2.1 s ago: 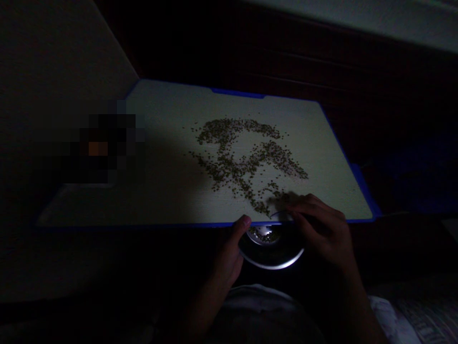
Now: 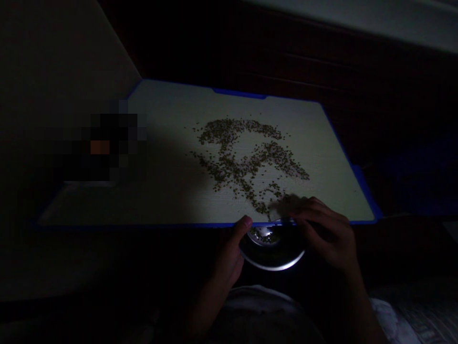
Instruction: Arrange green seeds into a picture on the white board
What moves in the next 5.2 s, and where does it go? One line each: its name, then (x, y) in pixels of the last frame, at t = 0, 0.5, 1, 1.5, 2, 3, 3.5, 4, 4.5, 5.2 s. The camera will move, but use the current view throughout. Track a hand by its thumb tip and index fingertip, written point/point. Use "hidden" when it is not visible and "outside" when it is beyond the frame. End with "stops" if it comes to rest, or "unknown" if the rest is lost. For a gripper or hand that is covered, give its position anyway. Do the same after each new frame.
thin metal tool: (281, 219) (280, 217) (279, 218) (279, 219) (280, 212) (281, 219) (278, 215) (277, 221) (279, 218) (282, 203)
left hand: (249, 217)/(242, 205) (250, 217)/(244, 207) (250, 217)/(247, 213) (250, 217)/(246, 208) (249, 217)/(243, 205) (247, 218)/(240, 204) (249, 217)/(242, 205) (249, 217)/(245, 213) (249, 218)/(245, 210) (250, 217)/(241, 202)
right hand: (297, 223)/(290, 219) (294, 222)/(286, 217) (294, 224)/(287, 220) (295, 224)/(287, 221) (294, 219)/(286, 212) (295, 222)/(287, 218) (293, 222)/(284, 215) (293, 225)/(283, 222) (295, 225)/(286, 220) (295, 213)/(286, 206)

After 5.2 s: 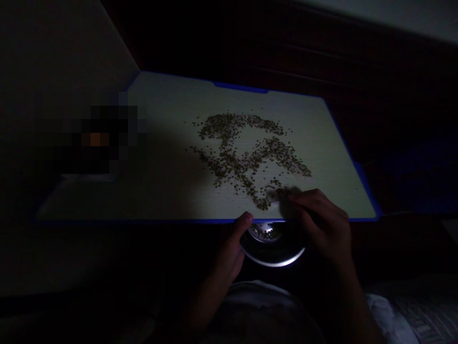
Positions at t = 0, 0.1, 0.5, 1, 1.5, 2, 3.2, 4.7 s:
thin metal tool: (283, 200) (282, 201) (283, 208) (282, 210) (280, 216) (281, 202) (279, 203) (285, 202)
right hand: (296, 209)/(287, 202) (296, 210)/(286, 203) (297, 215)/(289, 209) (297, 218)/(287, 211) (297, 222)/(289, 218) (296, 215)/(288, 208) (294, 215)/(285, 207) (299, 210)/(292, 206)

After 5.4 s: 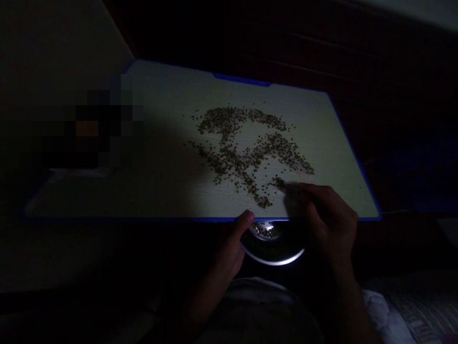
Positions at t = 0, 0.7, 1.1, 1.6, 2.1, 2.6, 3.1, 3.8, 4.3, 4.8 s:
thin metal tool: (293, 187) (287, 202) (289, 203) (288, 205) (287, 213) (284, 204) (285, 188) (281, 198) (279, 208) (285, 193)
left hand: (251, 211)/(241, 195) (251, 211)/(244, 198) (250, 212)/(244, 198) (250, 211)/(245, 198) (250, 211)/(244, 197) (251, 212)/(243, 198) (251, 211)/(244, 198) (250, 213)/(239, 195) (250, 213)/(248, 204) (250, 212)/(242, 197)
right hand: (305, 201)/(298, 191) (303, 210)/(296, 209) (305, 210)/(300, 209) (303, 212)/(296, 210) (302, 217)/(296, 215) (301, 214)/(294, 212) (301, 202)/(292, 199) (296, 200)/(287, 197) (293, 207)/(284, 206) (299, 197)/(293, 194)

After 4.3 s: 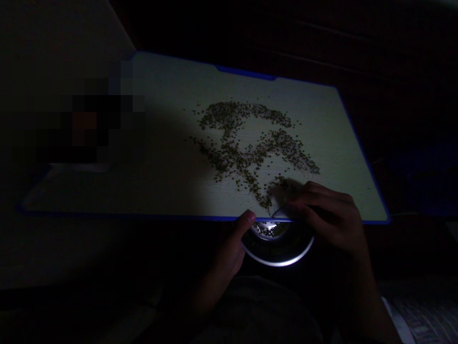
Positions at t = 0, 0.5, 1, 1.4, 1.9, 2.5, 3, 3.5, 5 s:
thin metal tool: (281, 208) (288, 193) (282, 200) (283, 208) (281, 204) (282, 212) (282, 201) (282, 207) (282, 200)
left hand: (251, 212)/(250, 203) (251, 212)/(244, 195) (251, 212)/(244, 197) (251, 213)/(244, 196) (250, 212)/(246, 199) (251, 212)/(247, 201) (250, 212)/(242, 195) stops
right hand: (296, 208)/(286, 206) (303, 198)/(297, 194) (299, 204)/(290, 201) (299, 208)/(289, 206) (299, 207)/(291, 204) (298, 212)/(290, 209) (300, 205)/(290, 202) (298, 212)/(288, 208) (299, 206)/(290, 202)

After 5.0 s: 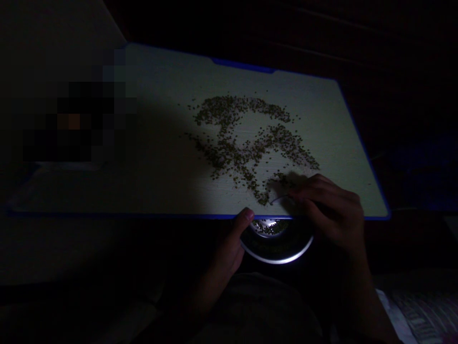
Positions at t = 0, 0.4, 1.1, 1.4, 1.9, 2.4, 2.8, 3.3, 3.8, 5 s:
thin metal tool: (281, 197) (281, 205) (276, 204) (284, 183) (281, 192) (278, 197) (278, 192) (277, 192) (279, 202) (277, 210)
right hand: (299, 203)/(289, 199) (299, 207)/(289, 205) (293, 209)/(285, 206) (298, 193)/(291, 187) (299, 199)/(289, 196) (299, 203)/(290, 199) (299, 201)/(289, 197) (298, 204)/(288, 198) (297, 207)/(287, 204) (297, 213)/(288, 210)

